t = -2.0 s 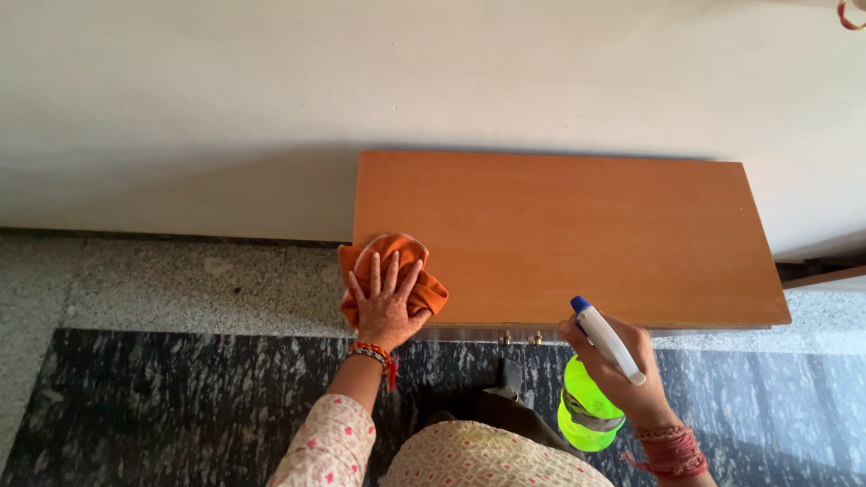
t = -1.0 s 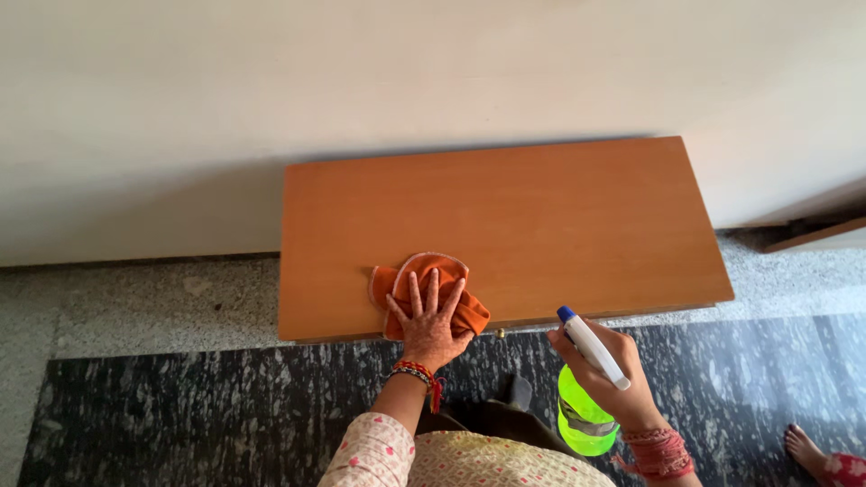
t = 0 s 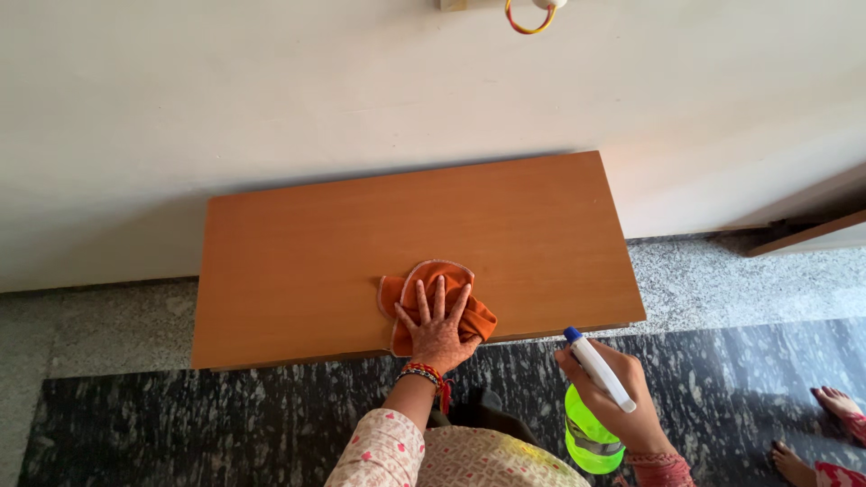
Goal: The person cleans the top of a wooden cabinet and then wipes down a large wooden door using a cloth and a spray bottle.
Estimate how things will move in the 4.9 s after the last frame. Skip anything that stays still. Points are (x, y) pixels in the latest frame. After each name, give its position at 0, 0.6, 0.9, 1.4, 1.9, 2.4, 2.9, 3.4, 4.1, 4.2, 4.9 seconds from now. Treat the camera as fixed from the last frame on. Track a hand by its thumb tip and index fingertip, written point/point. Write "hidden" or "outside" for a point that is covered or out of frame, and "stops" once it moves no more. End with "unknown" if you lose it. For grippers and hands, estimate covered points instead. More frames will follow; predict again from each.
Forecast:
orange cloth: (436, 306) (440, 298) (437, 295) (441, 282) (440, 275) (398, 252) (392, 260) (430, 272) (496, 285) (505, 285) (510, 254)
green spray bottle: (595, 411) (594, 393) (567, 393) (553, 413) (529, 416) (539, 402) (627, 354) (675, 337) (693, 351) (693, 354) (675, 364)
left hand: (480, 342)/(468, 286) (483, 337)/(472, 281) (475, 336)/(474, 280) (474, 327)/(478, 272) (469, 323)/(477, 268) (426, 295)/(427, 242) (442, 276)/(411, 238) (478, 281)/(446, 245) (545, 306)/(519, 261) (554, 309)/(529, 263) (547, 293)/(545, 239)
right hand: (560, 356)/(565, 366) (560, 340)/(567, 345) (538, 334)/(541, 334) (533, 351)/(536, 355) (512, 352)/(517, 354) (518, 341)/(526, 348) (594, 302)/(599, 311) (636, 294)/(638, 299) (654, 309)/(659, 318) (653, 309)/(662, 320) (637, 321)/(645, 331)

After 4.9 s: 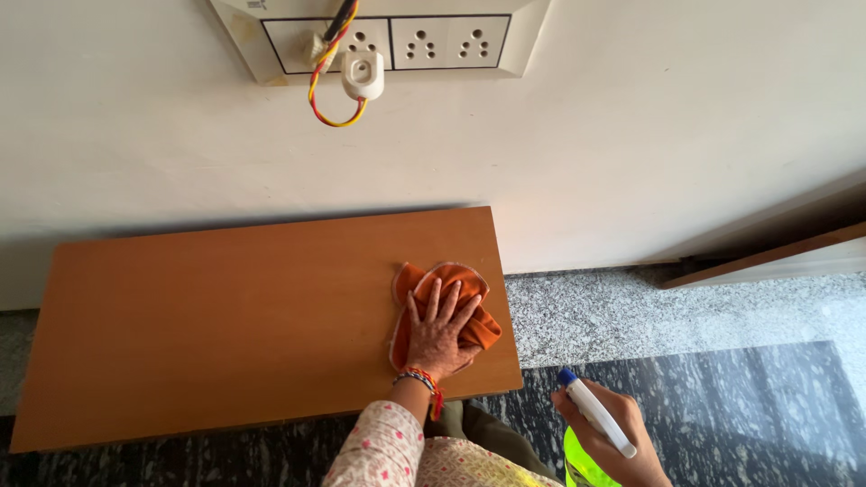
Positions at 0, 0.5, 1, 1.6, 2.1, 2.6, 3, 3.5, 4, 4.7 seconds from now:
orange cloth: (442, 308) (359, 275) (300, 308) (370, 329) (425, 326) (439, 331) (435, 338) (357, 397) (327, 432) (494, 391)
green spray bottle: (593, 449) (557, 434) (555, 420) (615, 400) (640, 403) (615, 403) (608, 423) outside outside outside
left hand: (479, 350)/(478, 295) (396, 310)/(387, 258) (351, 318)/(317, 279) (420, 339)/(385, 304) (473, 346)/(443, 308) (468, 350)/(457, 317) (430, 329)/(431, 304) (316, 406)/(335, 367) (276, 461)/(297, 405) (442, 406)/(470, 351)
right hand: (558, 398)/(567, 408) (524, 384)/(538, 398) (517, 382)/(529, 391) (575, 372)/(586, 378) (601, 375)/(611, 381) (573, 379)/(587, 384) (549, 401)/(559, 399) (477, 461)/(492, 462) (477, 483)/(474, 475) (644, 470)/(634, 464)

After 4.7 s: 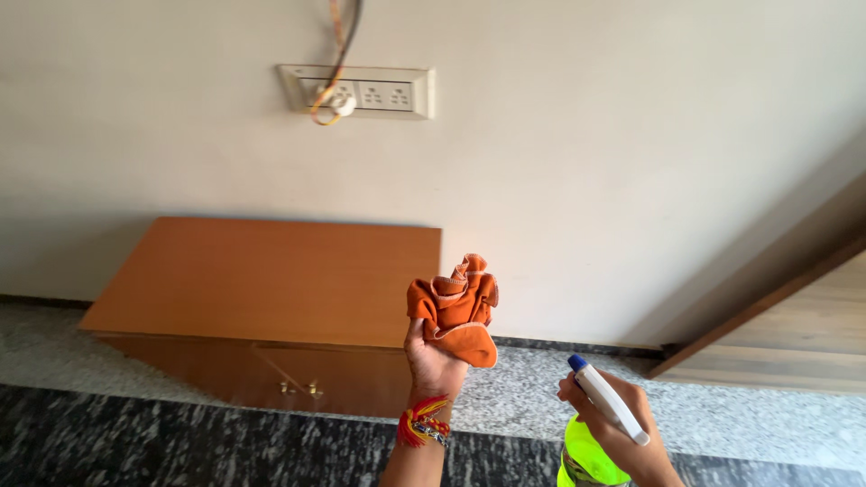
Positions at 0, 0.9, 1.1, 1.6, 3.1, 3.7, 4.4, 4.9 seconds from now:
orange cloth: (455, 308) (712, 309) (760, 303) (848, 293) outside outside outside outside
green spray bottle: (598, 440) outside outside outside outside outside outside outside
left hand: (415, 306)/(442, 281) (680, 291)/(697, 275) (726, 277)/(757, 270) (824, 264)/(850, 268) outside outside outside outside
right hand: (567, 389)/(564, 391) (820, 442)/(807, 444) (857, 446)/(844, 448) outside outside outside outside outside

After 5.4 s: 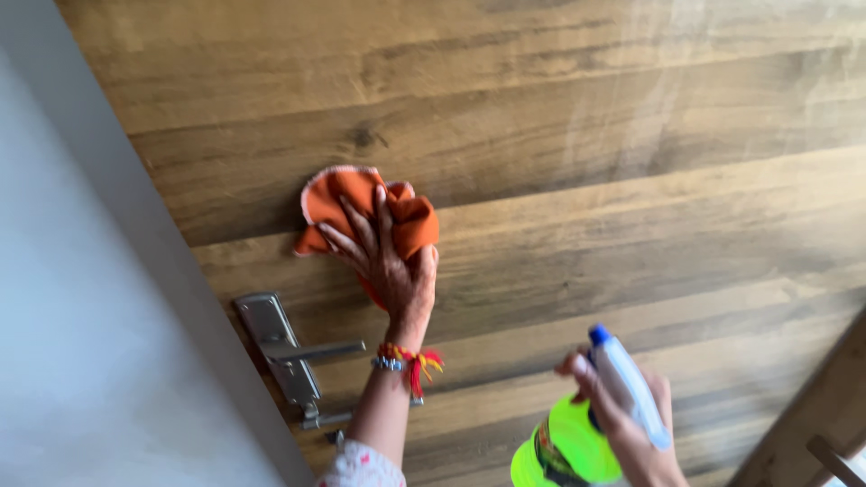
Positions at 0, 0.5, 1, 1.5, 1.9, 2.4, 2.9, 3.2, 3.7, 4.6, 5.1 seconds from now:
orange cloth: (365, 219) (439, 210) (462, 260) (380, 268) (401, 209) (556, 239) (480, 268) (396, 227) (523, 128) (590, 254) (566, 116)
green spray bottle: (579, 430) (635, 478) (651, 476) outside (682, 447) (721, 390) (769, 378) (817, 364) outside outside outside
left hand: (426, 231)/(380, 192) (503, 244)/(501, 181) (477, 315)/(518, 275) (427, 299)/(420, 253) (469, 222)/(442, 175) (589, 279)/(616, 235) (514, 278)/(515, 245) (436, 217)/(399, 183) (576, 160)/(573, 94) (585, 293)/(648, 260) (604, 160)/(621, 82)
right hand: (573, 366)/(569, 373) (614, 392)/(606, 399) (630, 378)/(618, 383) (614, 383)/(607, 394) (640, 340)/(634, 364) (690, 287)/(682, 313) (737, 288)/(721, 314) (779, 281)/(760, 310) (850, 276)/(815, 303) outside/(822, 295) outside

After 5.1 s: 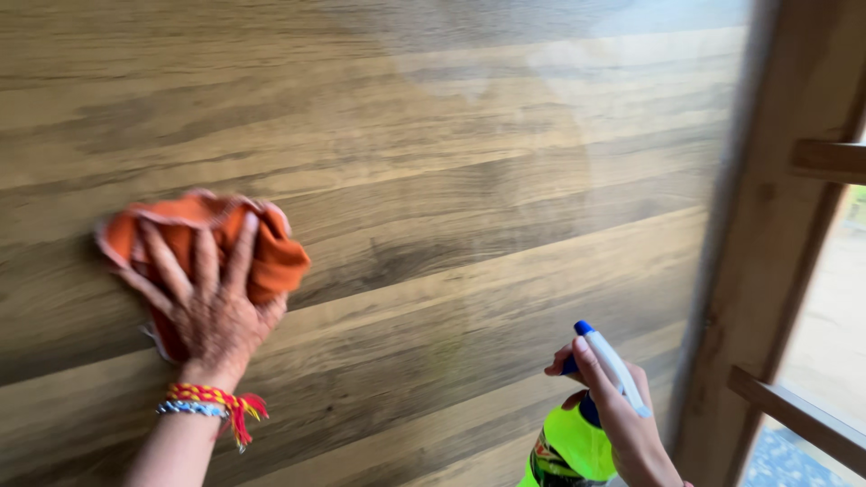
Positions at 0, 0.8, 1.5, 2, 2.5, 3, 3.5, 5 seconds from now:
orange cloth: (203, 254) (416, 244) (501, 108) (560, 200) (492, 303) (366, 381) (269, 398) outside
green spray bottle: (578, 436) (636, 389) (702, 403) (701, 407) (659, 425) (504, 486) outside outside
left hand: (285, 283)/(252, 218) (426, 309)/(473, 246) (539, 177)/(560, 93) (581, 258)/(614, 199) (500, 355)/(540, 301) (373, 423)/(411, 379) (292, 441)/(317, 393) outside
right hand: (581, 344)/(560, 362) (664, 296)/(646, 317) (712, 314)/(694, 323) (712, 318)/(694, 329) (656, 337)/(642, 349) (493, 389)/(491, 406) (378, 431)/(389, 452) outside

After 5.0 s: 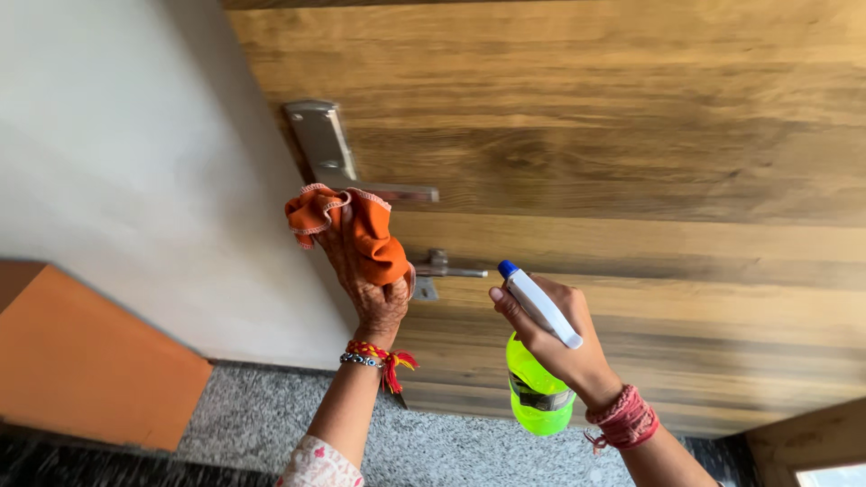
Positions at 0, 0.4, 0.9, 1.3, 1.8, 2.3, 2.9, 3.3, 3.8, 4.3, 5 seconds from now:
orange cloth: (349, 230) (341, 247) (450, 238) (443, 204) (461, 197) (482, 134) (531, 259) (497, 271) (399, 179) (535, 206) (363, 290)
green spray bottle: (539, 363) (446, 388) (468, 422) (501, 386) (492, 356) (498, 337) (522, 364) (503, 378) (496, 375) (485, 379) (465, 406)
left hand: (398, 250)/(353, 204) (378, 266)/(342, 224) (472, 280)/(457, 228) (478, 238)/(454, 188) (494, 223)/(482, 189) (535, 177)/(516, 129) (536, 277)/(567, 251) (500, 296)/(510, 285) (418, 199)/(405, 173) (550, 202)/(561, 194) (396, 317)/(374, 296)
right hand: (494, 296)/(506, 312) (419, 331)/(435, 340) (464, 374)/(470, 374) (491, 347)/(496, 342) (485, 323)/(485, 320) (496, 306)/(500, 303) (519, 332)/(524, 327) (504, 341)/(506, 342) (497, 340)/(501, 338) (492, 339)/(494, 341) (441, 353)/(449, 358)

